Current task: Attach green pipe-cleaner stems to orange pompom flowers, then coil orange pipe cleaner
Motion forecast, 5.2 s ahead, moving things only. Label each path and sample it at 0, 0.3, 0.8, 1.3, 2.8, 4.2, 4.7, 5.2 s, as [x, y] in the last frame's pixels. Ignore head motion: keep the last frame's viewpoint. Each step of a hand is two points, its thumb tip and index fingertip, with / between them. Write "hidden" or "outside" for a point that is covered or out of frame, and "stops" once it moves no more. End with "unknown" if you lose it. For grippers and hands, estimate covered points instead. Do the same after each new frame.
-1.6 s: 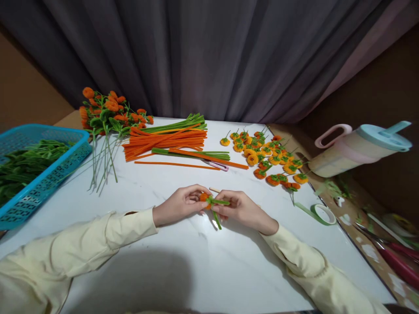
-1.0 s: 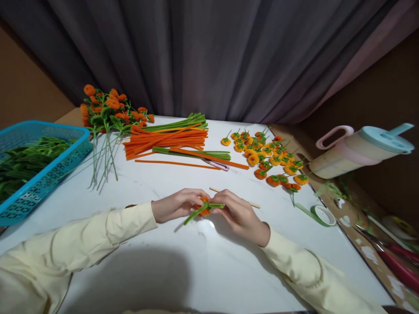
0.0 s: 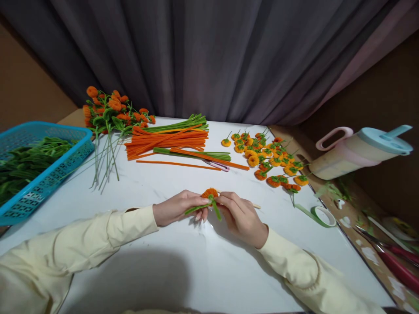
orange pompom flower with green pipe-cleaner stem: [210, 197] [210, 200] [209, 205] [208, 206] [212, 209] [217, 179] [219, 181] [212, 186]
left hand: [211, 200]/[206, 216] [211, 202]/[205, 217] [210, 202]/[214, 216] [206, 201]/[209, 214] [211, 207]/[212, 206] [215, 178]/[215, 183] [214, 182]/[216, 189] [211, 176]/[210, 185]
right hand: [223, 205]/[213, 200] [221, 208]/[213, 205] [228, 209]/[214, 203] [225, 214]/[211, 208] [224, 214]/[216, 208] [232, 194]/[217, 188] [233, 188]/[225, 193] [229, 184]/[224, 191]

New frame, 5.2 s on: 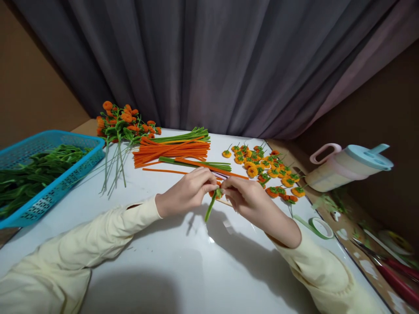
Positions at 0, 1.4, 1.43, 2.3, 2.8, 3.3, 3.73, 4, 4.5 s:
orange pompom flower with green pipe-cleaner stem: [215, 194] [217, 201] [217, 201] [214, 218] [215, 219] [213, 208] [207, 186] [207, 190] [208, 195]
thin wooden stick: [226, 203] [226, 203] [226, 203] [226, 203] [226, 203] [226, 203] [235, 198] [233, 210] [233, 222]
left hand: [214, 184]/[213, 192] [216, 200]/[217, 199] [216, 201]/[217, 201] [220, 213]/[223, 212] [219, 215]/[224, 218] [214, 204]/[214, 203] [209, 186]/[202, 182] [213, 192]/[204, 188] [212, 200]/[209, 196]
right hand: [230, 192]/[226, 198] [227, 204]/[223, 208] [227, 205]/[223, 208] [227, 216]/[219, 219] [222, 212]/[219, 216] [227, 199]/[227, 197] [228, 199]/[220, 201] [220, 199]/[212, 206] [214, 202]/[207, 206]

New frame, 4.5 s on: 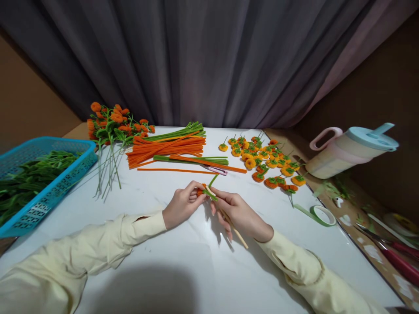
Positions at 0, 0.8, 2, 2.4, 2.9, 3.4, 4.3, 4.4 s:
orange pompom flower with green pipe-cleaner stem: [204, 191] [206, 193] [206, 191] [200, 180] [208, 202] stops
thin wooden stick: [227, 217] [223, 208] [223, 202] [220, 195] [218, 198] [215, 201] stops
left hand: [208, 196]/[205, 192] [211, 198]/[205, 192] [210, 193]/[205, 183] [200, 179]/[200, 176] [209, 198]/[210, 195] [211, 194]/[204, 201] [213, 199]/[218, 203] [212, 198]/[216, 207]
right hand: [210, 198]/[204, 202] [218, 206]/[204, 191] [217, 199]/[205, 187] [221, 194]/[218, 196] [216, 198]/[214, 199] stops

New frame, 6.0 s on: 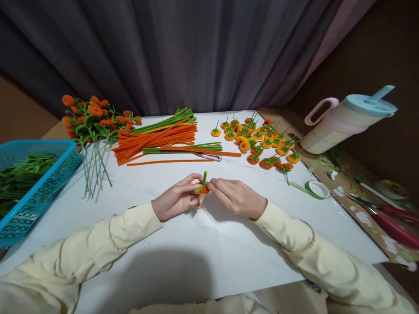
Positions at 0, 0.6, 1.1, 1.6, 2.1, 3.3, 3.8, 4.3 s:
orange pompom flower with green pipe-cleaner stem: [204, 188] [201, 189] [202, 177] [197, 161] [197, 160] [203, 173] [207, 179] [207, 179]
left hand: [201, 186]/[203, 181] [199, 191]/[202, 192] [197, 189]/[203, 178] [199, 155]/[198, 154] [197, 153]/[196, 156] [205, 165]/[205, 171] [204, 170]/[207, 176] [206, 176]/[209, 171]
right hand: [216, 193]/[207, 188] [219, 195]/[208, 194] [214, 178]/[210, 185] [208, 175]/[200, 166] [208, 170]/[200, 161] [206, 171]/[212, 178] [213, 175]/[215, 179] [210, 177]/[215, 181]

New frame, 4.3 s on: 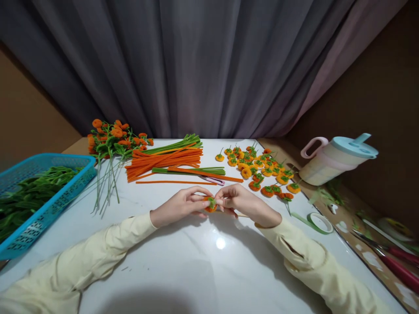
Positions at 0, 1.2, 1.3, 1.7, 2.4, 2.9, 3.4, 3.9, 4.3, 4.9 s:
orange pompom flower with green pipe-cleaner stem: [211, 204] [211, 217] [211, 215] [211, 217] [211, 219] [213, 219] [213, 215] [214, 215] [214, 208] [212, 210]
left hand: [211, 202]/[213, 196] [214, 214]/[210, 212] [214, 215]/[211, 212] [211, 223]/[213, 215] [213, 216]/[210, 215] [213, 215]/[216, 214] [211, 218]/[209, 212] [212, 214]/[215, 215] [209, 208]/[211, 208] [214, 205]/[210, 208]
right hand: [214, 202]/[219, 206] [210, 214]/[218, 227] [209, 216]/[217, 232] [213, 219]/[219, 228] [223, 226]/[219, 230] [224, 223]/[223, 227] [219, 211]/[218, 215] [222, 215]/[219, 220] [225, 210]/[221, 215] [221, 210]/[218, 215]

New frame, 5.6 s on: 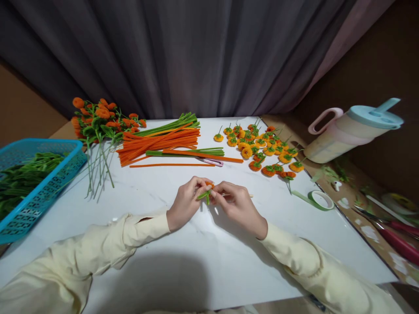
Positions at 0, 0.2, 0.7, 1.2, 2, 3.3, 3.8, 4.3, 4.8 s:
orange pompom flower with green pipe-cleaner stem: [208, 191] [208, 192] [208, 203] [208, 189] [203, 183] [209, 186] stops
thin wooden stick: [250, 195] hidden hidden hidden [222, 192] [233, 207] [232, 210] [230, 207] [226, 200]
left hand: [210, 186]/[206, 189] [209, 188]/[207, 192] [210, 196]/[214, 195] [208, 190]/[208, 184] [208, 186]/[202, 181] [210, 178]/[207, 182] [208, 182]/[208, 184] stops
right hand: [212, 192]/[212, 199] [211, 192]/[211, 199] [214, 196]/[216, 202] [225, 192]/[219, 191] [217, 188]/[207, 192] [212, 188]/[203, 186] [215, 193]/[208, 177] [218, 195]/[209, 177] [222, 194]/[208, 178]

